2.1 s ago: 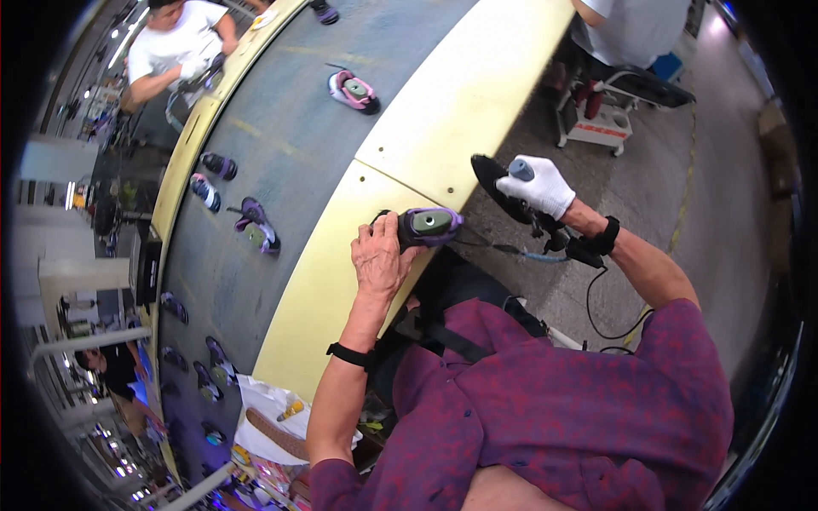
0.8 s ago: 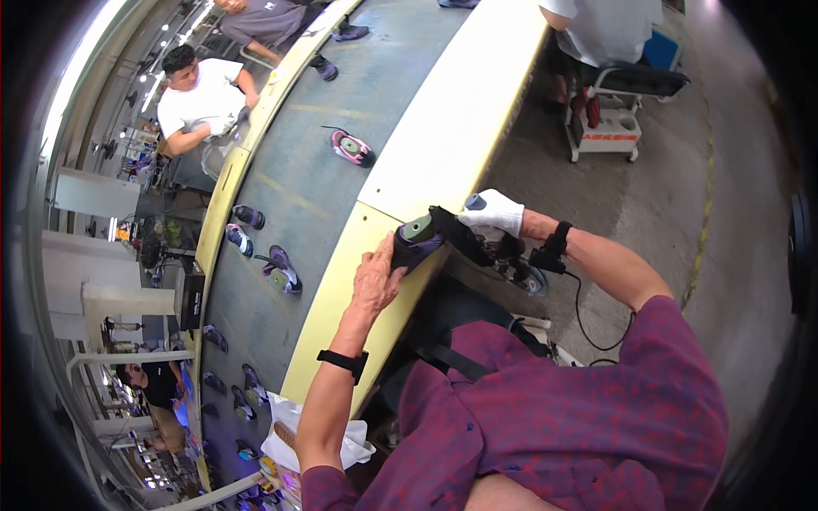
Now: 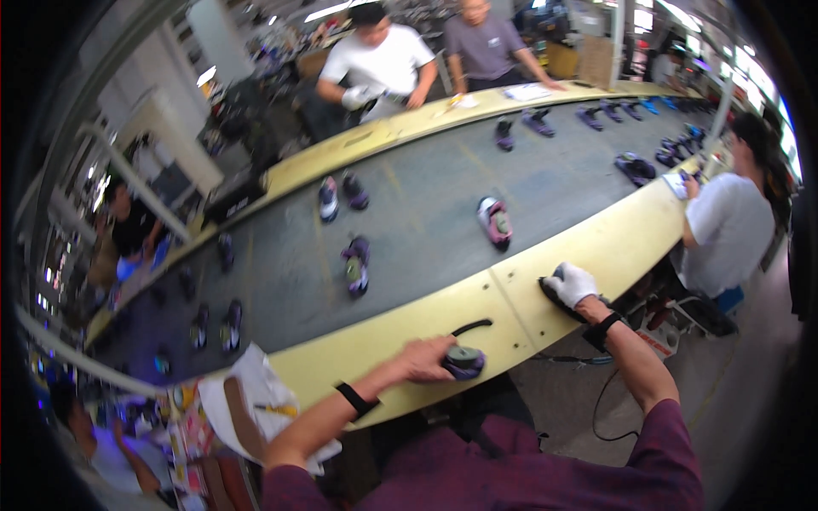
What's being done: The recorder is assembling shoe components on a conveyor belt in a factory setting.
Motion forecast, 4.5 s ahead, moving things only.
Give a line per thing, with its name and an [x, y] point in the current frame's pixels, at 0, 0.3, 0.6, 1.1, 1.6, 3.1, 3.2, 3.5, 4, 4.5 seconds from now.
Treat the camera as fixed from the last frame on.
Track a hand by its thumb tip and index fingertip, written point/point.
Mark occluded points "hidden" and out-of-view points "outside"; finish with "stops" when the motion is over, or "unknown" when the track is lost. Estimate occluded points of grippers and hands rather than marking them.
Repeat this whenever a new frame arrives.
black handheld steam iron: [565, 295] [566, 295] [562, 290] [553, 272] [576, 271] stops
purple and black shoe: [454, 363] [295, 302] [274, 303] stops
purple and black shoe: [357, 266] [357, 266] [357, 266] [349, 268] [455, 345] [450, 352] [451, 352] [452, 357] [456, 357] [465, 342]
left hand: [452, 376]/[453, 345] [311, 323]/[318, 304] [306, 316]/[295, 300] [356, 277]/[340, 276] [438, 373]/[434, 341] [467, 386]/[457, 368] [468, 387]/[456, 367] [474, 392]/[472, 379] [466, 397]/[467, 387] [461, 369]/[449, 351]
right hand: [547, 278]/[559, 278] [553, 275]/[565, 272] [551, 273]/[562, 267] [539, 256]/[552, 253] [517, 275]/[518, 265] [476, 356]/[450, 343] [474, 356]/[450, 343] [468, 353]/[458, 345] [472, 365]/[462, 345] [466, 370]/[462, 353]

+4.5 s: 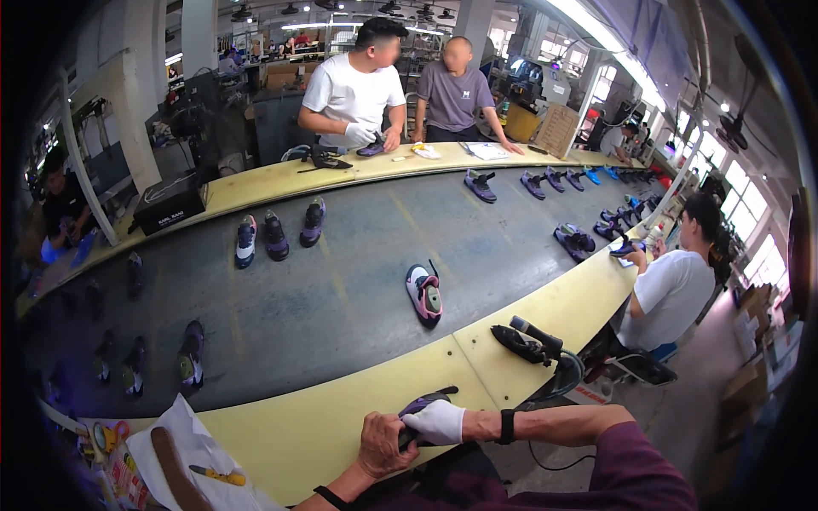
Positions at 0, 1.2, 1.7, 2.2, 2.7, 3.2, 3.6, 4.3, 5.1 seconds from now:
black handheld steam iron: [527, 341] [527, 341] [527, 341] [527, 341] [527, 341] [527, 341] [521, 341] [529, 416] [548, 401]
purple and black shoe: [419, 415] [421, 418] [412, 414] [417, 423] [425, 417] [408, 428] [436, 425] [482, 410] [498, 406]
left hand: [413, 440]/[403, 424] [411, 437]/[409, 424] [416, 435]/[408, 421] [412, 438]/[402, 425] [411, 430]/[392, 415] [418, 455]/[402, 436] [424, 437]/[416, 406] [453, 428]/[453, 398] [458, 418]/[456, 386]
right hand: [416, 439]/[411, 423] [427, 423]/[426, 417] [412, 412]/[405, 407] [382, 411]/[381, 406] [429, 415]/[429, 407] [411, 413]/[406, 387] [514, 339]/[525, 320] [525, 409]/[527, 410] [543, 392]/[545, 400]

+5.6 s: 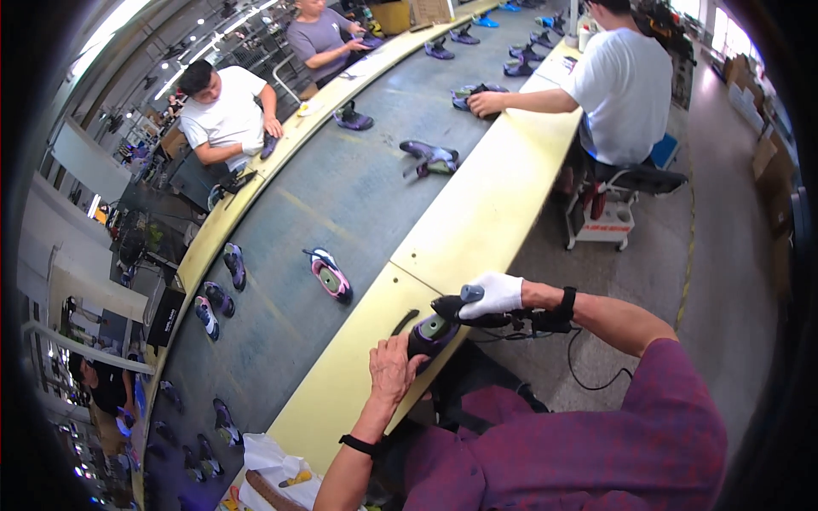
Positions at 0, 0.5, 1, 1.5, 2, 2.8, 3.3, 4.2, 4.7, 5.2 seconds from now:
black handheld steam iron: [473, 308] [466, 228] stops
purple and black shoe: [428, 339] [339, 385] [273, 352] [247, 377] stops
pink, white and navy shoe: [330, 275] [330, 275] [330, 275] [330, 275] [315, 294] [378, 380] [380, 373] [372, 382] [373, 382] [379, 372]
left hand: [423, 357]/[408, 333] [335, 394]/[318, 375] [290, 358]/[272, 352] [294, 333]/[271, 326] [322, 293]/[319, 293] [379, 363]/[385, 359] [379, 357]/[377, 354] [410, 401]/[402, 385] [391, 376]/[373, 365] [395, 370]/[378, 364]
right hand: [462, 315]/[468, 307] [446, 230]/[453, 216] [444, 335]/[432, 321] [434, 332]/[428, 323] [428, 338]/[422, 330] [412, 352]/[392, 353] [406, 353]/[388, 359] [408, 372]/[388, 364] [407, 371]/[398, 361] [411, 366]/[400, 356]

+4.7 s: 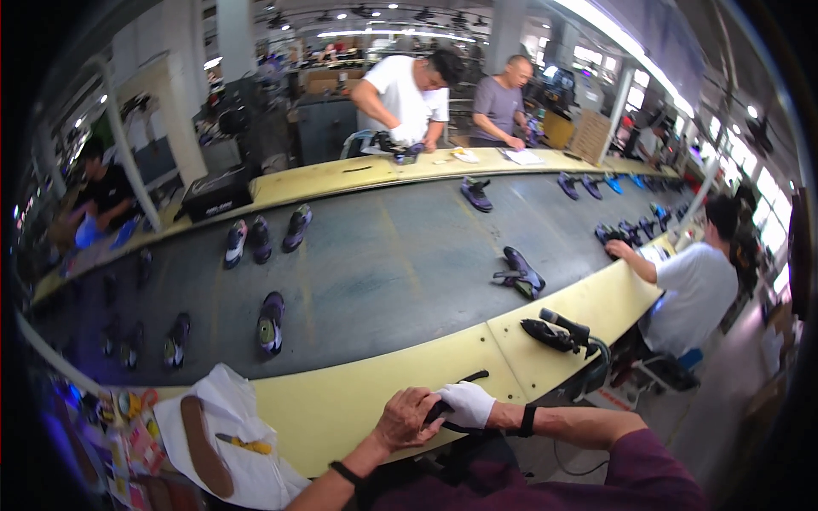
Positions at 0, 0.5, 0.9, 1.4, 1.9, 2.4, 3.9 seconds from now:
pink, white and navy shoe: [438, 409] [431, 404] [431, 406] [445, 403] [470, 387] [480, 392] [464, 405]
left hand: [438, 413]/[434, 395] [439, 410]/[432, 396] [435, 410]/[429, 399] [431, 414]/[432, 400] [435, 411]/[436, 399] [425, 417]/[423, 410] [431, 415]/[429, 402]
right hand: [441, 417]/[440, 405] [449, 414]/[444, 401] [449, 412]/[439, 393] [446, 412]/[433, 399] [451, 407]/[450, 398] [420, 405]/[424, 400] [410, 400]/[412, 401]

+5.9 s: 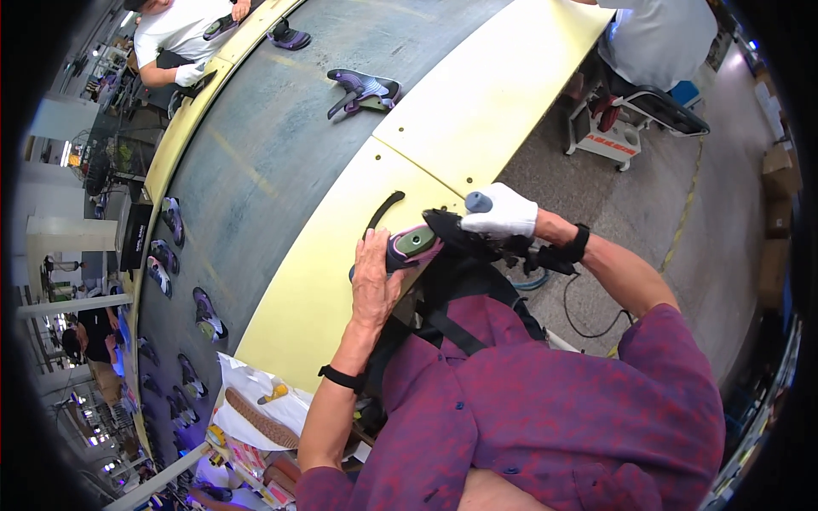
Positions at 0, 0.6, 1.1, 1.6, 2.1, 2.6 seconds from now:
black handheld steam iron: [470, 233] [453, 213] [455, 107] stops
pink, white and navy shoe: [405, 249] [401, 235] [293, 278] [219, 256] stops
left hand: [406, 268]/[387, 231] [400, 258]/[380, 222] [319, 286]/[285, 265] [249, 249]/[220, 241] [337, 259]/[313, 244] [326, 256]/[304, 242]
right hand: [464, 223]/[475, 220] [445, 215]/[455, 207] [428, 109]/[433, 84] [422, 216]/[410, 199] [423, 210]/[413, 200] [413, 209]/[407, 199]

